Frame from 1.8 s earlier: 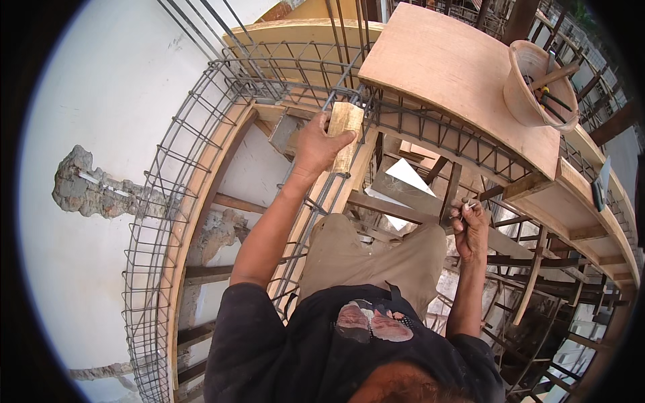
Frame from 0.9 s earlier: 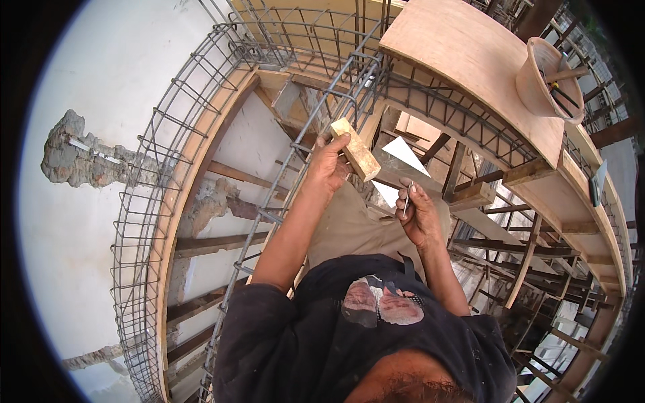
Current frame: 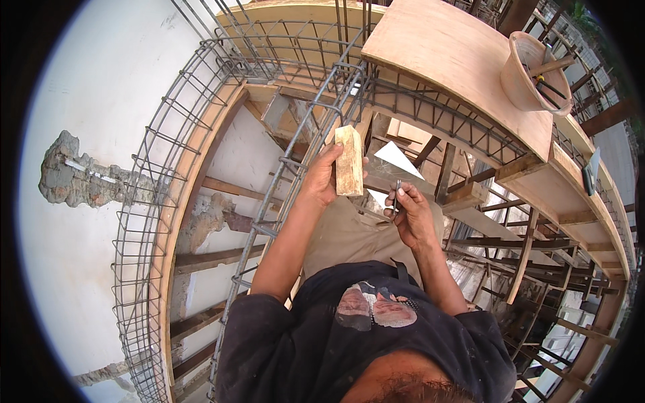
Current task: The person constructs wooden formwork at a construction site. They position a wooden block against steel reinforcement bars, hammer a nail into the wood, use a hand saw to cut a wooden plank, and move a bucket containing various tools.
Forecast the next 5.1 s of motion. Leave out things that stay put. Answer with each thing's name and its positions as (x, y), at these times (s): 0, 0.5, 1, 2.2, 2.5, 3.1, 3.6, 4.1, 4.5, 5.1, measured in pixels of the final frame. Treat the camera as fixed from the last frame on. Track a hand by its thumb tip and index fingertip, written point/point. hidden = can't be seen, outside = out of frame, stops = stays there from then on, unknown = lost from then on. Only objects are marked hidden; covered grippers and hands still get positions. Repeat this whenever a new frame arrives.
small wooden block: (349, 161) (368, 161) (376, 159) (309, 122) (318, 118) stops
bunch of nails: (395, 199) (404, 185) (395, 184) (361, 180) (367, 194) (363, 161) (326, 129) (367, 170) (370, 197) (378, 194)
left hand: (340, 144)/(352, 141) (352, 155)/(342, 142) (371, 186)/(357, 165) (296, 129)/(296, 126) (305, 125)/(306, 125) (310, 132)/(304, 123) (308, 132)/(299, 112) (348, 194)/(354, 176) (358, 205)/(359, 199) (382, 195)/(380, 192)
right hand: (400, 189)/(398, 185) (386, 179)/(392, 168) (402, 161)/(382, 173) (359, 169)/(353, 170) (365, 186)/(359, 186) (363, 161)/(363, 159) (322, 134)/(324, 132) (385, 165)/(380, 165) (385, 196)/(383, 190) (392, 190)/(393, 182)

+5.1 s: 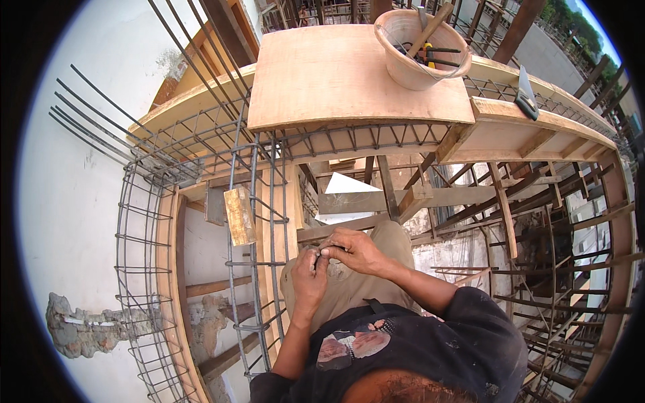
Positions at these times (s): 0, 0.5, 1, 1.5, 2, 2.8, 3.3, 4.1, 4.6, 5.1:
bunch of nails: (319, 256) (230, 261) (224, 243) (217, 221) (225, 213) (219, 212) (225, 207) (229, 208) (233, 209) (236, 206)
wooden-handled hammer: (427, 32) (416, 46) (426, 36) (437, 102) (358, 217) (335, 212) (308, 209) (285, 206) (269, 207) (274, 199)
left hand: (324, 254)/(321, 252) (236, 254)/(234, 251) (230, 237)/(227, 235) (224, 217)/(220, 211) (234, 211)/(227, 208) (225, 210)/(225, 205) (230, 205)/(229, 200) (235, 204)/(232, 199) (238, 203)/(233, 199) (243, 201)/(238, 197)
right hand: (328, 247)/(327, 239) (427, 38)/(421, 31) (447, 24)/(436, 20) (452, 123)/(441, 140) (363, 256)/(361, 243) (350, 261)/(353, 254) (336, 255)/(337, 239) (319, 249)/(321, 227) (308, 233)/(306, 212) (312, 222)/(320, 208)

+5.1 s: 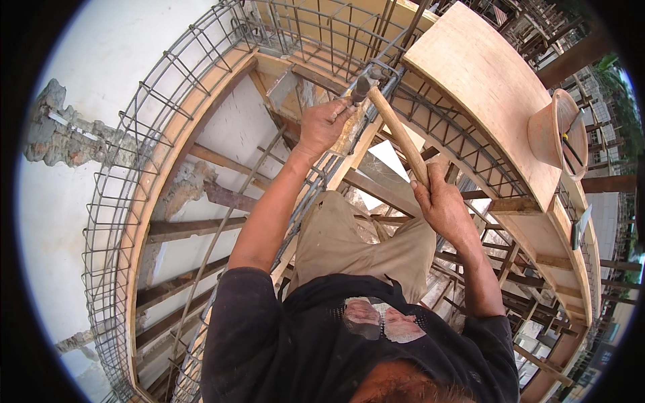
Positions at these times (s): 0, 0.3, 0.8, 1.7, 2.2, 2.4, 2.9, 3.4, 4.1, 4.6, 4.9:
small wooden block: (348, 127) (348, 127) (348, 127) (348, 127) (348, 127) (348, 127) (348, 127) (342, 135) (355, 132) (413, 189) (396, 177)
bunch of nails: (342, 111) (339, 111) (344, 109) (318, 122) (328, 129) (328, 129) (327, 135) (329, 139) (337, 146) hidden hidden
wooden-handled hammer: (400, 139) (535, 113) (563, 167) (434, 186) (404, 187) (399, 180) (384, 172) (390, 164) (453, 148) (429, 185) (413, 181)
left hand: (354, 112)/(349, 104) (351, 113)/(346, 105) (356, 113)/(348, 104) (325, 124)/(325, 117) (333, 134)/(333, 127) (333, 134)/(332, 128) (338, 136)/(336, 128) (337, 137)/(336, 130) (344, 146)/(347, 135) (401, 214)/(407, 193) (391, 189)/(387, 181)
right hand: (417, 187)/(431, 180) (472, 193)/(478, 174) (460, 185)/(466, 176) (421, 233)/(419, 233) (400, 242)/(405, 237) (400, 242)/(406, 233) (399, 226)/(415, 220) (407, 216)/(423, 208) (405, 185)/(414, 168) (400, 193)/(407, 188) (392, 185)/(396, 182)

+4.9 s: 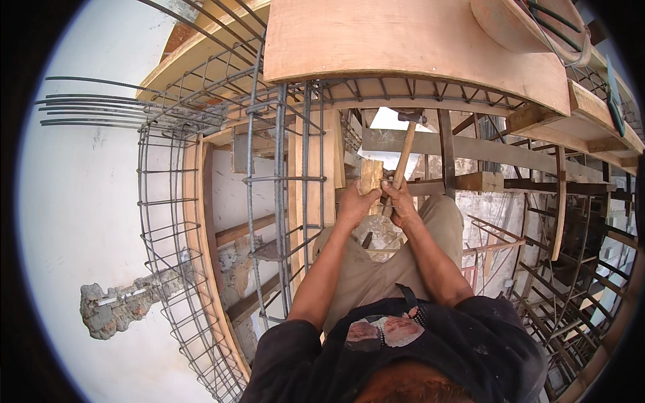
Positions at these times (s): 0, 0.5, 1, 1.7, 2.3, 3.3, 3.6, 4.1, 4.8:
small wooden block: (370, 183) (353, 147) (343, 145) (340, 151) (342, 145) (341, 164) stops
wooden-handled hammer: (402, 161) (383, 156) (369, 144) (365, 140) (370, 138) (360, 144) (361, 146) (359, 141) (355, 148)
left hand: (380, 191)/(374, 181) (362, 150)/(351, 147) (335, 147)/(310, 143) (338, 141)/(305, 134) (357, 140)/(341, 126) (347, 127)/(327, 114) (344, 127)/(330, 109) (354, 128)/(314, 109) (351, 134)/(314, 108)
right hand: (380, 184)/(388, 171) (358, 165)/(372, 160) (345, 145)/(357, 147) (343, 143)/(356, 144) (348, 143)/(356, 147) (344, 141)/(352, 141) stops

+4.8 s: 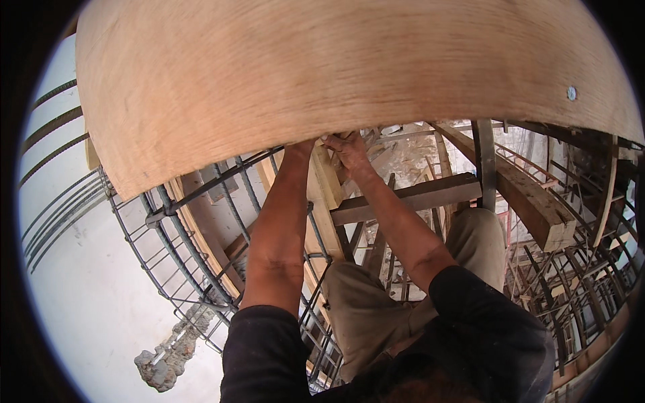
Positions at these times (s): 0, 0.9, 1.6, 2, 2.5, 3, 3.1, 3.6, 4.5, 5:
wooden-handled hammer: (345, 139) (380, 138) (426, 143) (428, 140) (387, 157) (362, 163) (356, 158) (353, 161) (355, 145) (371, 151)
right hand: (324, 133)/(335, 126) (368, 146)/(366, 153) (383, 157)/(387, 160) (380, 154)/(386, 157) (376, 168)/(379, 173) (360, 162)/(357, 172) (358, 159)/(356, 169) (355, 166)/(349, 176) (355, 148)/(355, 157) (358, 161)/(359, 167)

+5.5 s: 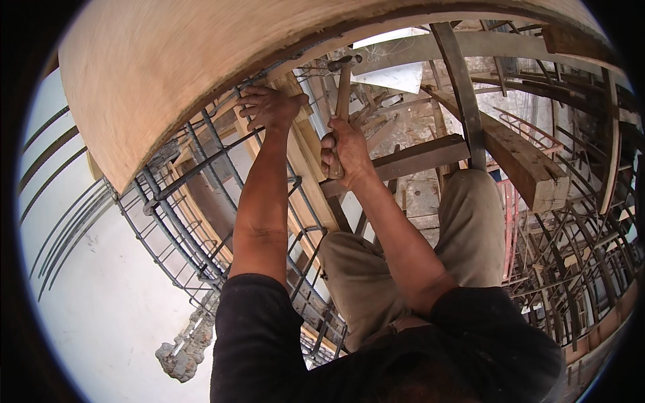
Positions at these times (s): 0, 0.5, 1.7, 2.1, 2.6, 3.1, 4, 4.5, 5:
small wooden block: (306, 136) (307, 134) hidden (307, 136) (305, 135) (304, 138) (307, 137) (294, 142) (294, 142)
wooden-handled hammer: (342, 113) (339, 114) (397, 114) (397, 114) (327, 119) (335, 125) (397, 106) (350, 131) (379, 109)
right hand: (336, 119)/(333, 125) (351, 114)/(351, 124) (353, 115)/(355, 123) (359, 119)/(358, 126) (335, 126)/(337, 134) (330, 136)/(331, 143) (361, 116)/(358, 125) (337, 143)/(338, 149) (363, 120)/(365, 126)

